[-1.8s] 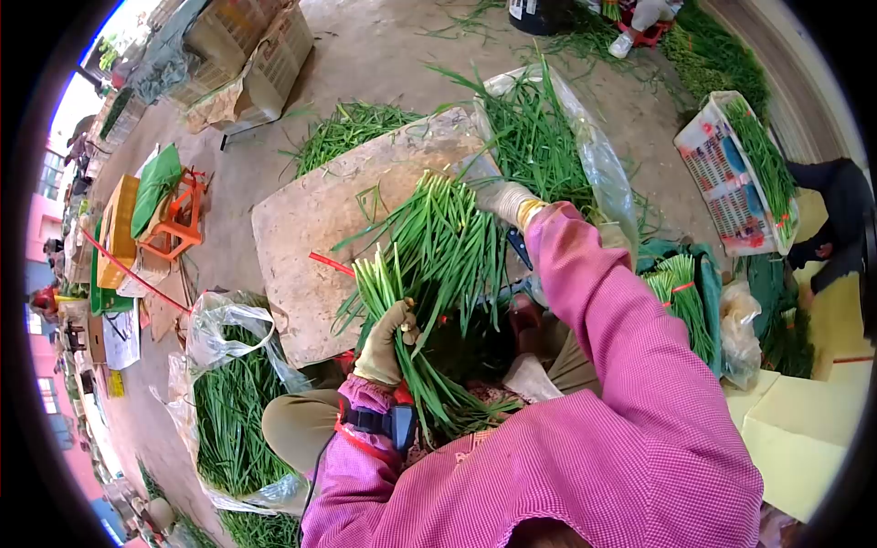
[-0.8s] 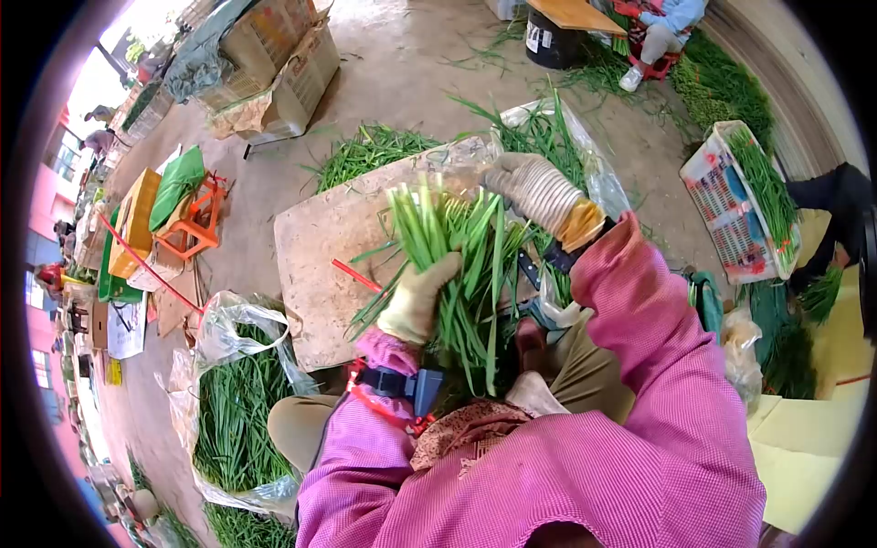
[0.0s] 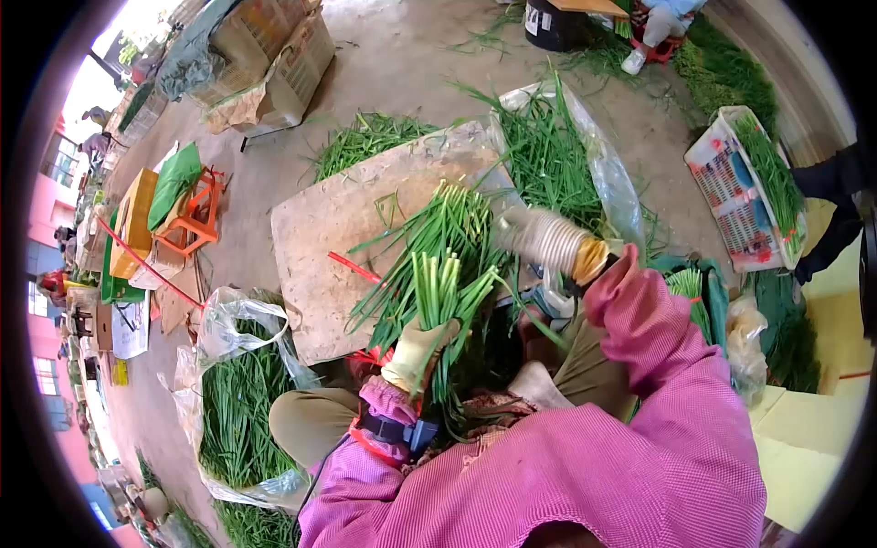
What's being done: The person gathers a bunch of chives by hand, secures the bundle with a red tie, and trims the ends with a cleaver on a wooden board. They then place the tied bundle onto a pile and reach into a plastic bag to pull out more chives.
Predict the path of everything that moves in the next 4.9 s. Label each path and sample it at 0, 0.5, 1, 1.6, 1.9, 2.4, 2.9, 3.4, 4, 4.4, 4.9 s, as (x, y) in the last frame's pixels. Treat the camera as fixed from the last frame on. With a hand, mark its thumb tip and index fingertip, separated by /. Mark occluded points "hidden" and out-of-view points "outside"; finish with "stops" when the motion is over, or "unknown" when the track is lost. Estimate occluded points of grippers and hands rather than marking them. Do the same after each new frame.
bunch of sorted chives: (438, 329) (426, 340) (389, 347) (387, 340) (356, 319) (411, 301) (396, 326) (373, 311) (373, 308) (370, 308) (357, 307)
left hand: (456, 317)/(458, 306) (441, 340)/(447, 333) (398, 338)/(405, 337) (396, 347)/(402, 332) (363, 302)/(371, 303) (416, 289)/(437, 292) (413, 348)/(420, 318) (389, 321)/(391, 298) (391, 319)/(391, 296) (383, 312)/(386, 295) (365, 293)/(373, 298)
right hand: (501, 234)/(503, 228) (544, 191)/(548, 184) (516, 215)/(503, 208) (481, 159)/(507, 165) (479, 143)/(487, 147) (406, 208)/(410, 206) (497, 171)/(512, 167) (491, 174)/(503, 165) (469, 171)/(485, 173) (455, 179)/(467, 189) (444, 186)/(456, 189)

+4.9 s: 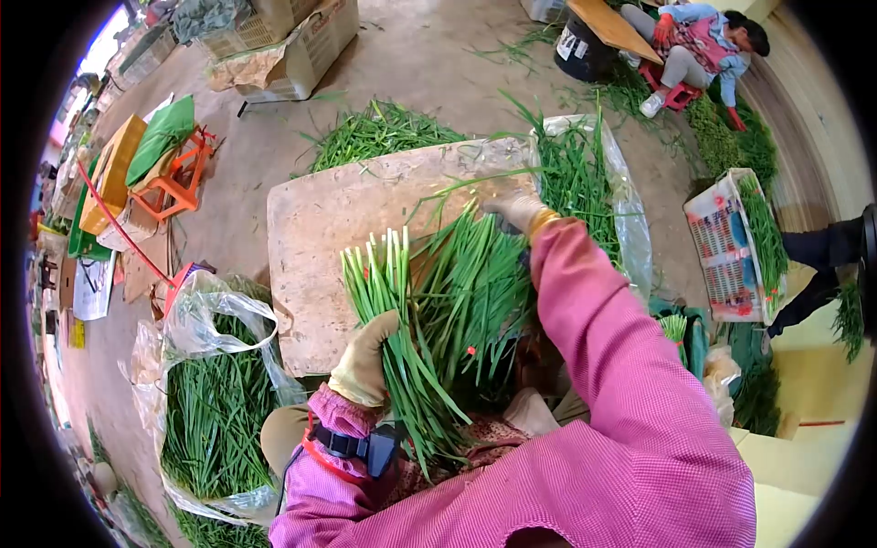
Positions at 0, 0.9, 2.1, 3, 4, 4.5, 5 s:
bunch of sorted chives: (393, 336) (432, 337) (393, 335) (432, 324) (409, 343) (400, 330) (394, 333)
left hand: (405, 321)/(413, 326) (443, 320)/(461, 318) (402, 313)/(406, 323) (441, 320)/(457, 295) (407, 313)/(432, 314) (397, 309)/(420, 296) (388, 305)/(409, 300)
right hand: (481, 203)/(490, 208) (446, 269)/(440, 248) (490, 202)/(480, 184) (506, 267)/(507, 268) (547, 199)/(542, 191) (527, 205)/(535, 206) (512, 188)/(511, 189)

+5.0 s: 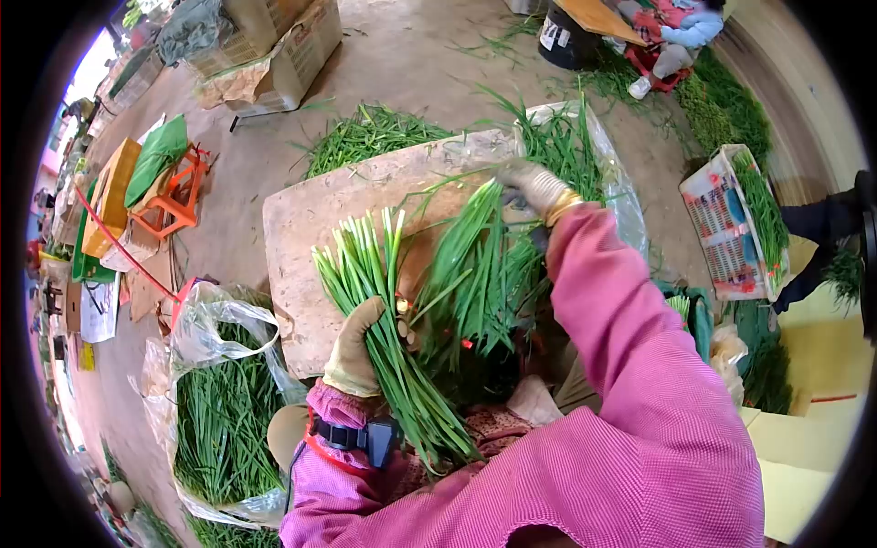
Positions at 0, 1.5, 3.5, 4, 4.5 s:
bunch of sorted chives: (384, 326) (413, 343) (403, 311) (435, 366) (448, 427)
loose heap of chives: (477, 260) (534, 257) (576, 219) (611, 250) (611, 250)
left hand: (376, 299)/(397, 294) (409, 325)/(432, 309) (403, 294)/(422, 287) (431, 341)/(455, 321) (427, 406)/(469, 383)
right hand: (496, 179)/(496, 180) (595, 104)/(602, 104) (602, 246)/(610, 242) (489, 286)/(482, 272) (496, 407)/(472, 367)

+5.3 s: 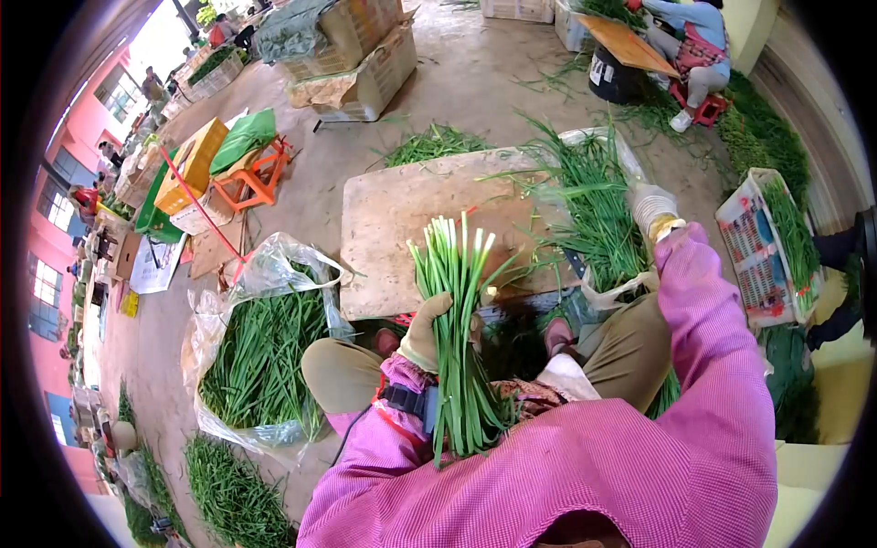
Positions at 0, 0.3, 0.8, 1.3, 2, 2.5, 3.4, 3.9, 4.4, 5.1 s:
bunch of sorted chives: (458, 322) (465, 320) (459, 322) (487, 329) (497, 334) (502, 259) (437, 306) (443, 315) (444, 328) (463, 307)
left hand: (447, 294)/(475, 282) (454, 287)/(482, 291) (447, 292)/(482, 290) (485, 294)/(521, 297) (496, 306)/(527, 308) (535, 284)/(461, 206) (378, 269)/(388, 243) (405, 289)/(430, 252) (429, 292)/(451, 269) (451, 283)/(473, 284)
right hand: (624, 197)/(629, 190) (563, 206)/(568, 198) (529, 246)/(528, 247) (515, 192)/(482, 187) (489, 237)/(465, 217) (474, 173)/(474, 147) (525, 195)/(499, 216) (443, 253)/(433, 234) (466, 191)/(471, 182) (458, 232)/(465, 248)

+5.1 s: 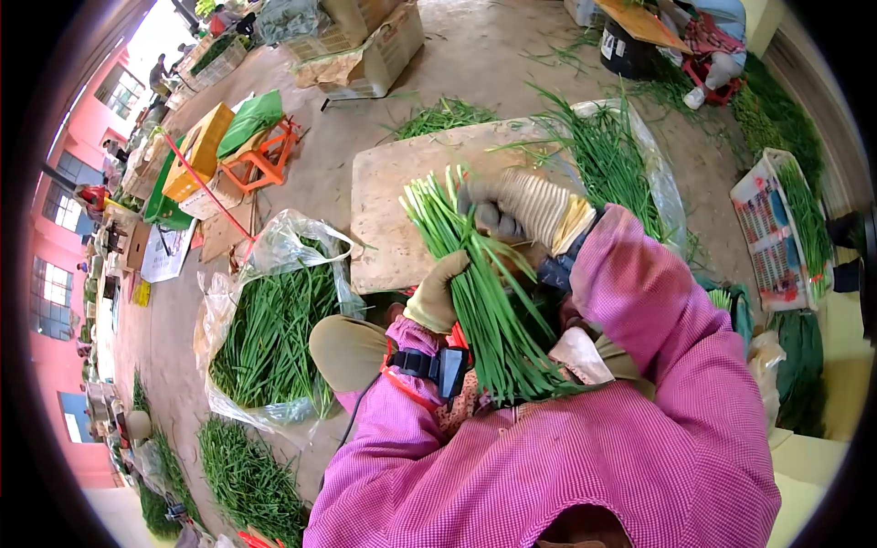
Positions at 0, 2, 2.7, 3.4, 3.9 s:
bunch of sorted chives: (474, 274) (484, 286) (387, 260) (415, 280) (394, 247)
left hand: (462, 250)/(484, 251) (461, 258)/(509, 239) (301, 232)/(308, 215) (349, 233)/(361, 214) (322, 217)/(333, 216)
right hand: (467, 195)/(476, 212) (491, 110)/(481, 104) (553, 290)/(542, 293) (449, 236)/(453, 223) (497, 329)/(481, 311)

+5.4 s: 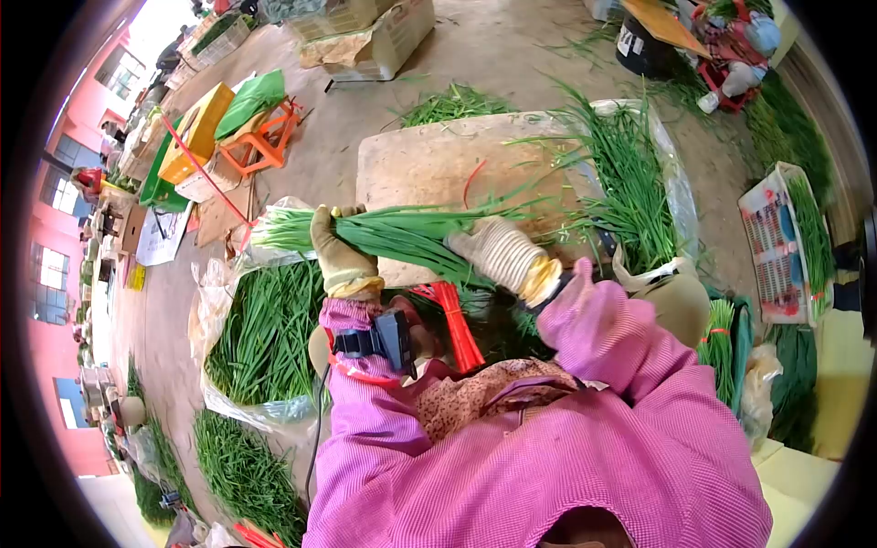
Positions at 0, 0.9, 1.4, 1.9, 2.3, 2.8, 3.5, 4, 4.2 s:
bunch of sorted chives: (384, 233) (310, 127) (445, 141) (460, 156) (450, 155) (396, 191) (187, 311) stops
red tie strip: (466, 189) (577, 128) (492, 172) (494, 206) stops
clear plastic bag of chives: (263, 326) (263, 326) (263, 326) (263, 326) (263, 326) (263, 326) (229, 355) (194, 350) (197, 349)
left hand: (318, 206)/(332, 212) (315, 165)/(291, 127) (473, 163)/(475, 157) (487, 206)/(489, 165) (488, 210)/(485, 160) (482, 210)/(473, 170) (322, 388)/(298, 372) (258, 360)/(242, 354) (217, 370)/(206, 359)
right hand: (461, 243)/(463, 241) (577, 151)/(586, 158) (511, 208)/(512, 205) (501, 210)/(507, 208) (519, 164)/(525, 153) (493, 199)/(493, 169) (288, 277)/(295, 251) (202, 209)/(209, 211) (199, 197)/(204, 201)

